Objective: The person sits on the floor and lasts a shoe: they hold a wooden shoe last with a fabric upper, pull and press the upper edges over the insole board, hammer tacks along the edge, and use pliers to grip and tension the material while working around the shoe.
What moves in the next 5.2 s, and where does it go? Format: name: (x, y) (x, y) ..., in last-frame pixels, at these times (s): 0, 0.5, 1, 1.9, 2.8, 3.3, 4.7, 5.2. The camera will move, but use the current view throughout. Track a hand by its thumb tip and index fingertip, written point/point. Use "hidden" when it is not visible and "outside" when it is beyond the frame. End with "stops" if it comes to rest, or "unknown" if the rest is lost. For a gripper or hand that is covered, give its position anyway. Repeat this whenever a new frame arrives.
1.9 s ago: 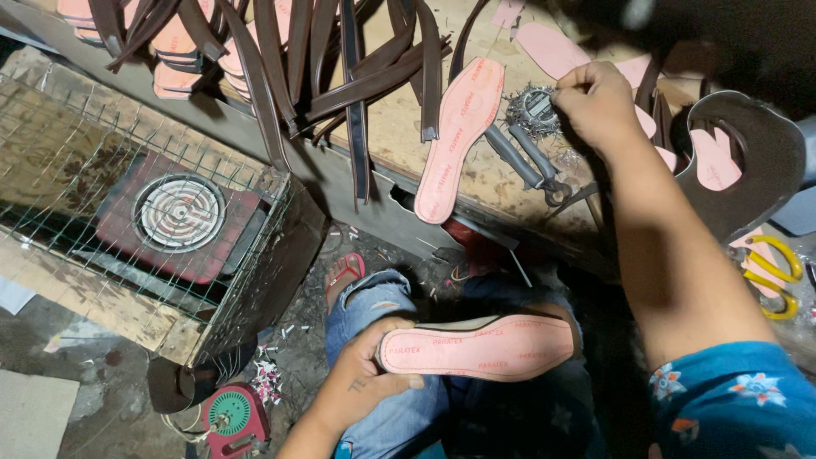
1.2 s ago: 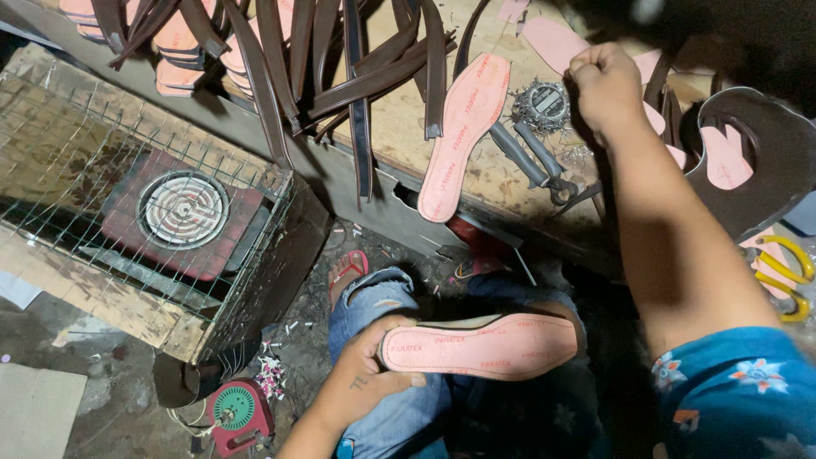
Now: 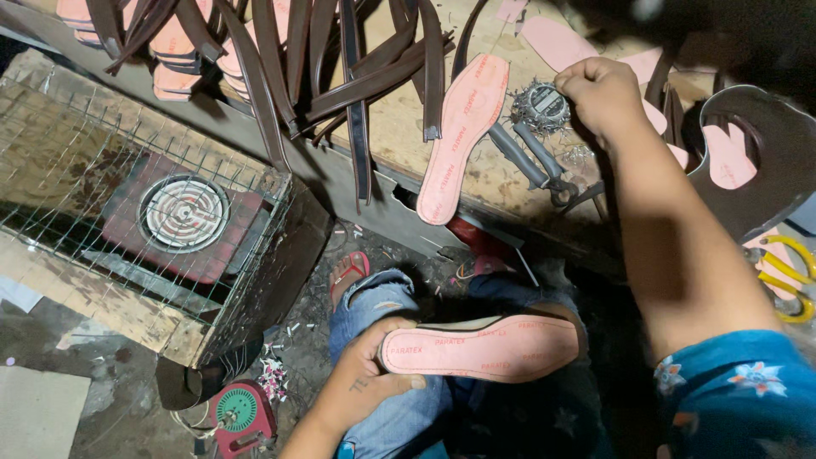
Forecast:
right hand: (561, 82)/(560, 84) (595, 72)/(585, 71) (581, 87)/(580, 90) (604, 105)/(598, 98) (528, 113)/(569, 80) (585, 111)/(556, 74) (581, 93)/(582, 85) (599, 111)/(602, 108)

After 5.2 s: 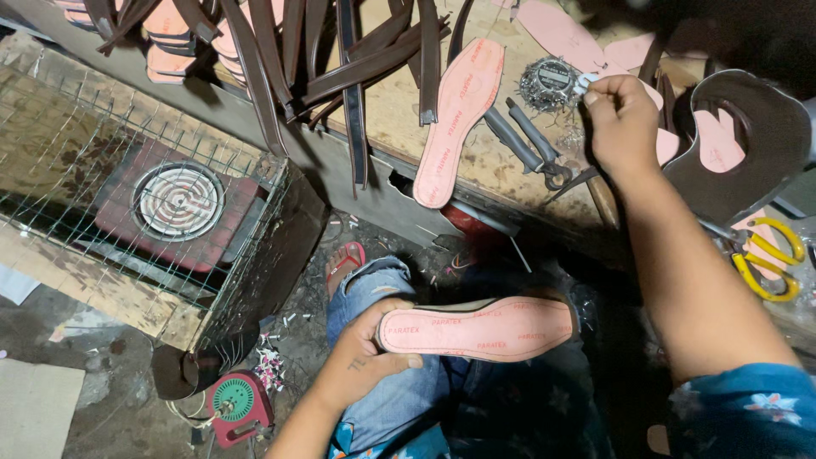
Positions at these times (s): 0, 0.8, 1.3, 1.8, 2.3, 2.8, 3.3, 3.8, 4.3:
right hand: (593, 96)/(596, 93) (583, 106)/(589, 102) (583, 106)/(590, 97) (564, 116)/(581, 99) (540, 109)/(535, 74) (536, 93)/(529, 90) (559, 89)/(562, 85) (588, 115)/(593, 110) (592, 114)/(594, 108)

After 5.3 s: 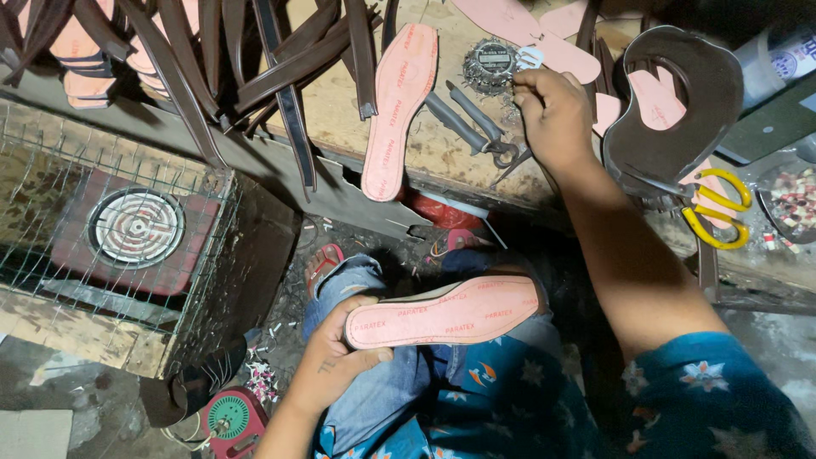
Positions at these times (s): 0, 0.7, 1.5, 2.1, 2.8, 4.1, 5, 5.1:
right hand: (522, 92)/(519, 80) (516, 98)/(517, 93) (511, 107)/(515, 105) (506, 108)/(508, 104) (505, 110)/(508, 105) (486, 98)/(488, 99) (542, 88)/(550, 80) (543, 88)/(551, 81)

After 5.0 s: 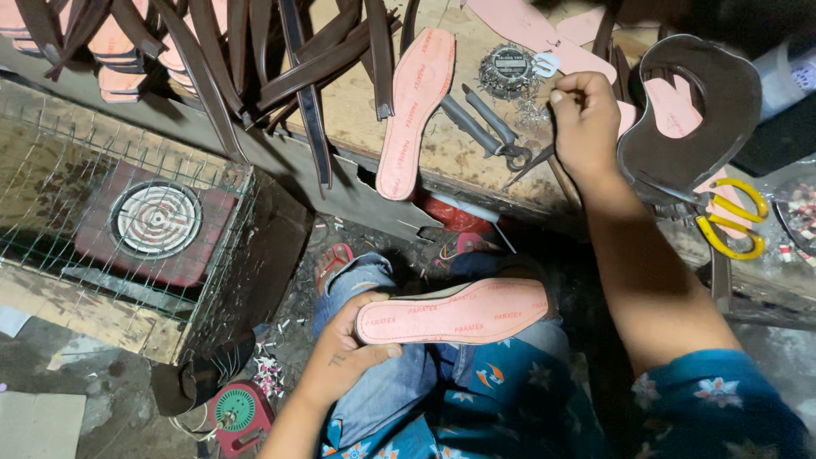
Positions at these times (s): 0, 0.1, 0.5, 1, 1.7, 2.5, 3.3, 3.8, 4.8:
right hand: (557, 93)/(565, 86) (558, 93)/(567, 87) (561, 90)/(561, 91) (562, 86)/(555, 90) (536, 100)/(540, 92) (541, 57)/(543, 50) (523, 99)/(487, 69) (526, 98)/(530, 70) (532, 100)/(543, 104)

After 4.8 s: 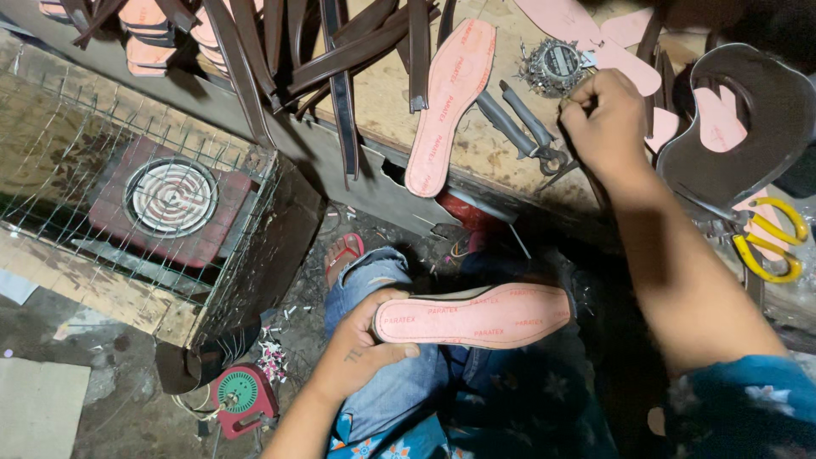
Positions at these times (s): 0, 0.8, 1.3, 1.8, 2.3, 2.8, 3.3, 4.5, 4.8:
wooden shoe last with pink insole: (472, 317) (473, 317) (474, 317) (476, 321) (478, 338) stops
left hand: (416, 354)/(410, 300) (417, 352)/(411, 299) (417, 353)/(410, 299) (419, 356)/(413, 301) (423, 375)/(415, 314) (422, 380)/(411, 317) (422, 380)/(411, 317) (420, 372)/(416, 314) (416, 371)/(416, 316)
right hand: (570, 101)/(583, 107) (583, 98)/(582, 89) (578, 92)/(568, 97) (545, 183)/(541, 176) (439, 334)/(435, 329) (402, 360)/(403, 351) (397, 352)/(400, 345) (390, 371)/(385, 351) (387, 356)/(389, 354)

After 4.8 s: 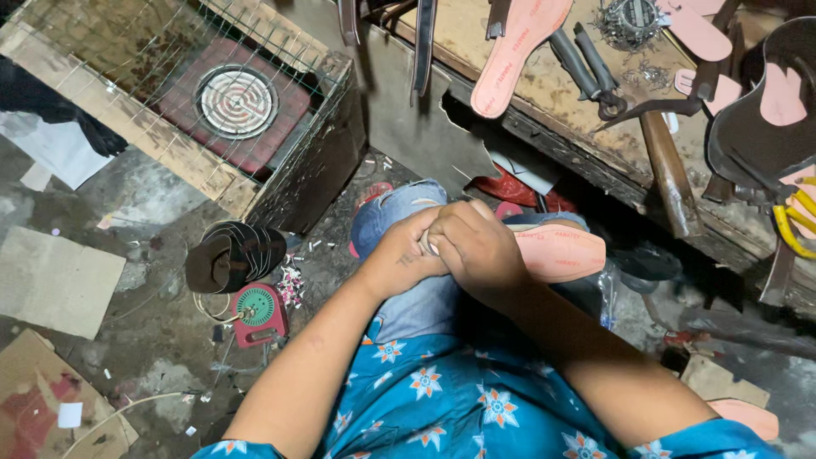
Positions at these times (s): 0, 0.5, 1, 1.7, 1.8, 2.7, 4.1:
wooden-handled hammer: (663, 158) (663, 158) (643, 179) (531, 268) (542, 269) (479, 242) (600, 218)
right hand: (434, 239)/(436, 237) (549, 197)/(567, 172) (626, 234)/(638, 218) (520, 304)/(519, 289) (511, 298)/(513, 278) (502, 295)/(506, 237) (592, 258)/(616, 218)

